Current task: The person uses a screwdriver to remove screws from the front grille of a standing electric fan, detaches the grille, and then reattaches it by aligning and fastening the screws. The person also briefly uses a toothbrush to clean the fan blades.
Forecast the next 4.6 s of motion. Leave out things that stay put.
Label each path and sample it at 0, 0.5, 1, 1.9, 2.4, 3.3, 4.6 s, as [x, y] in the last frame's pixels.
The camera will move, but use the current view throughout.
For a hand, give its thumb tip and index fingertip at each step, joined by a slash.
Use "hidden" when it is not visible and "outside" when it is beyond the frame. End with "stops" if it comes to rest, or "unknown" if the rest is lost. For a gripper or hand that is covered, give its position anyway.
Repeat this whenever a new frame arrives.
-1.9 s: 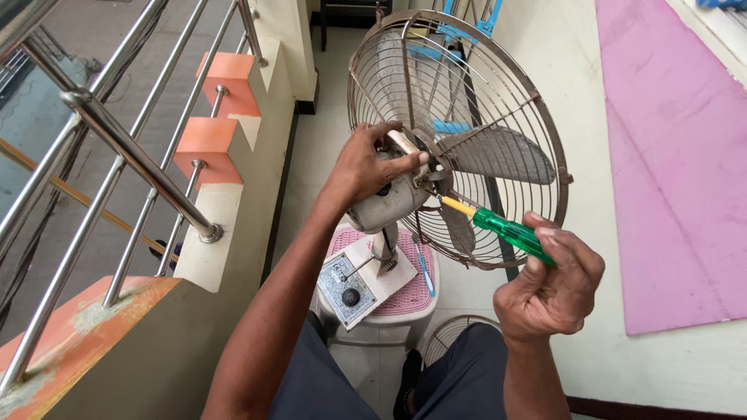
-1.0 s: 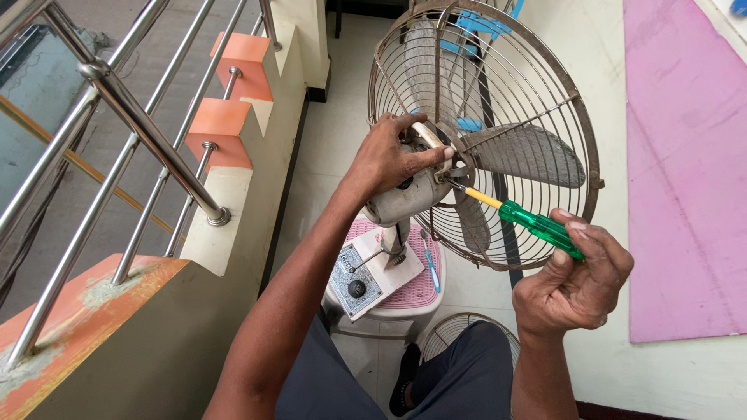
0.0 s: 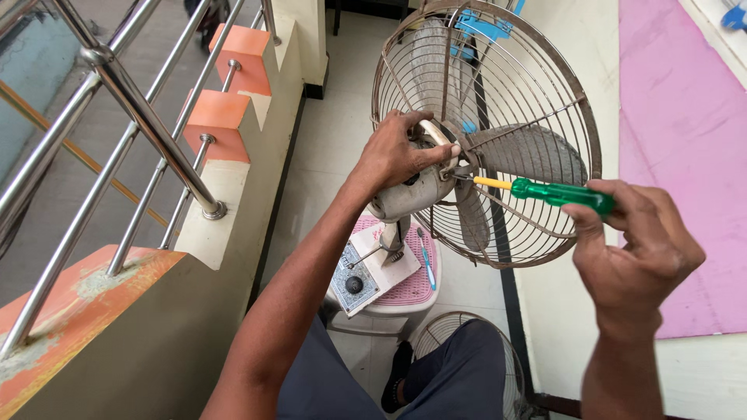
green and yellow screwdriver: [532, 189] [523, 173] [529, 178] [521, 188] [511, 184] [518, 185] [518, 185]
right hand: [565, 195]/[594, 182] [543, 204]/[559, 163] [537, 173]/[568, 196] [521, 201]/[551, 202] [515, 199]/[556, 194] [531, 202]/[563, 187] [521, 202]/[547, 182]

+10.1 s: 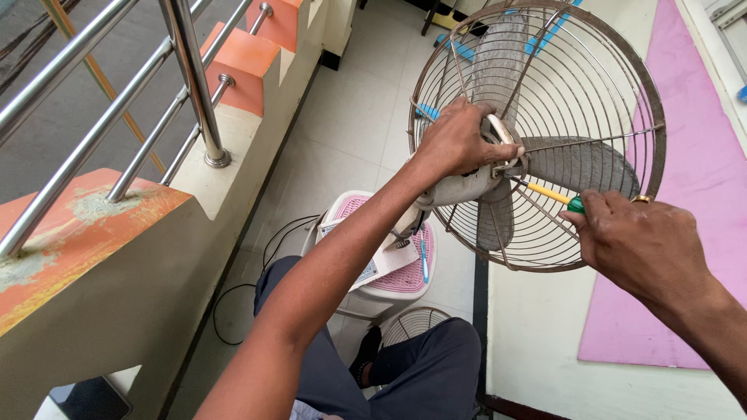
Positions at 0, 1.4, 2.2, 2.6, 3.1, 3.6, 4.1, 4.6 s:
green and yellow screwdriver: [573, 203] [582, 205] [584, 213] [585, 214] [580, 210] [626, 237] [443, 303] [417, 292]
left hand: [519, 160]/[488, 116] [525, 165]/[496, 122] [525, 161]/[497, 127] [525, 160]/[495, 133] [524, 157]/[494, 129] [526, 158]/[502, 120] [502, 148]/[493, 112] [476, 81]/[467, 57]
right hand: [575, 217]/[606, 220] [576, 211]/[597, 218] [582, 224]/[620, 233] [583, 225]/[615, 240] [577, 215]/[607, 235] [624, 245]/[638, 258] [434, 299]/[437, 296] [412, 290]/[416, 289]

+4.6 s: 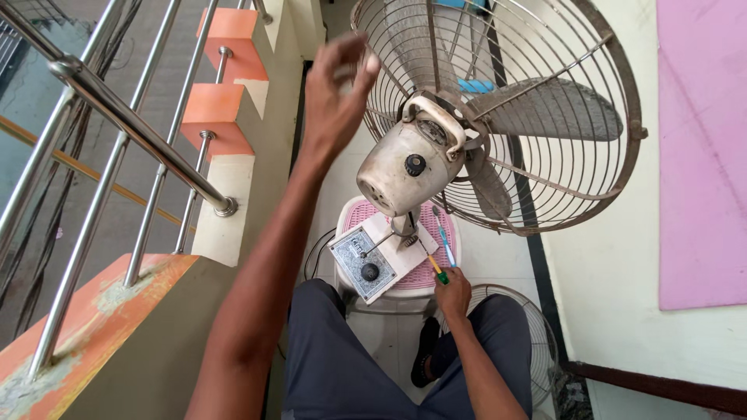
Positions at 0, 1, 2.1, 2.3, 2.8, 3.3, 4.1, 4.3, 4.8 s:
green and yellow screwdriver: [440, 274] [468, 301] [463, 206] [416, 186] [405, 186] [483, 278] [475, 318] [466, 316] [490, 298]
old metal electric fan with wire grille: [445, 135] [399, 134] [361, 161] [371, 153] [382, 152] [382, 139] stops
small metal screw: hidden hidden hidden hidden hidden [432, 266] [433, 296] [426, 293] [413, 195]
left hand: [373, 64]/[360, 39] [306, 139]/[265, 142] [289, 240]/[244, 226] [340, 293]/[326, 293] [390, 197]/[390, 178] [399, 269]/[409, 263] [426, 300]/[428, 293] [421, 297]/[422, 287] [406, 197]/[408, 188]
right hand: [434, 274]/[439, 271] [454, 295]/[459, 294] [445, 192]/[448, 182] [419, 175]/[401, 163] [422, 167]/[395, 154] [430, 268]/[434, 263] [437, 295]/[438, 290] [431, 297]/[430, 288] [458, 296]/[457, 286]

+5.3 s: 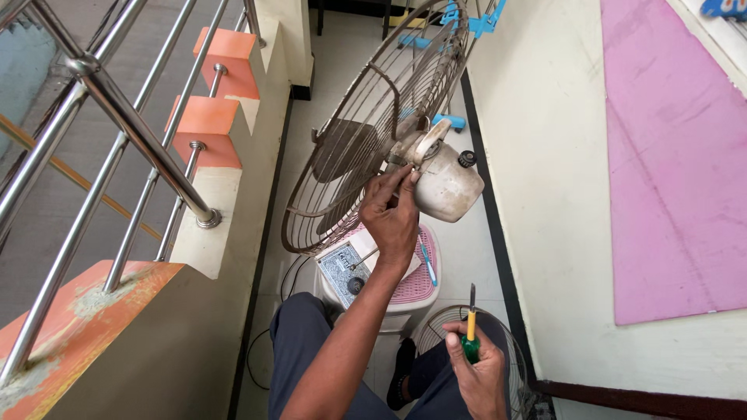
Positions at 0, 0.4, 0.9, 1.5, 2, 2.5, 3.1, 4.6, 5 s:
green and yellow screwdriver: [470, 334] [458, 343] [497, 303] [503, 188] [459, 163] [417, 168] [407, 167] [380, 163] [385, 167]
right hand: [448, 335]/[444, 329] [438, 340]/[435, 339] [494, 326]/[503, 291] [515, 209]/[534, 191] [473, 173]/[515, 121] [423, 170]/[421, 118] [411, 170]/[387, 129] [371, 187]/[362, 147] [373, 197]/[368, 151]

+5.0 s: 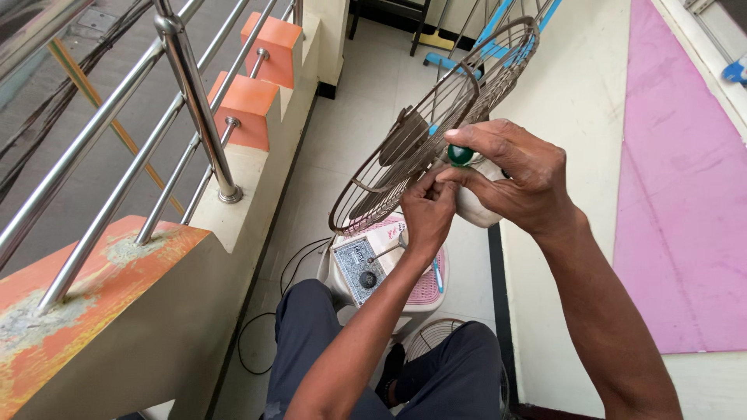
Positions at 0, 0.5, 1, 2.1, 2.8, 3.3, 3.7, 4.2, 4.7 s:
green and yellow screwdriver: [460, 154] [461, 166] [468, 162] [452, 172] [449, 177] [453, 173] [452, 174] stops
left hand: [454, 178]/[456, 166] [463, 156]/[454, 141] [474, 167]/[473, 140] [454, 176]/[440, 148] [461, 181]/[455, 155] [456, 184]/[451, 155] [461, 185]/[454, 158] [471, 192]/[468, 164] [458, 188]/[449, 166]
right hand: [440, 180]/[452, 136] [441, 175]/[454, 139] [463, 181]/[462, 147] [470, 176]/[457, 168] [471, 175]/[459, 171] [473, 175]/[462, 167] stops

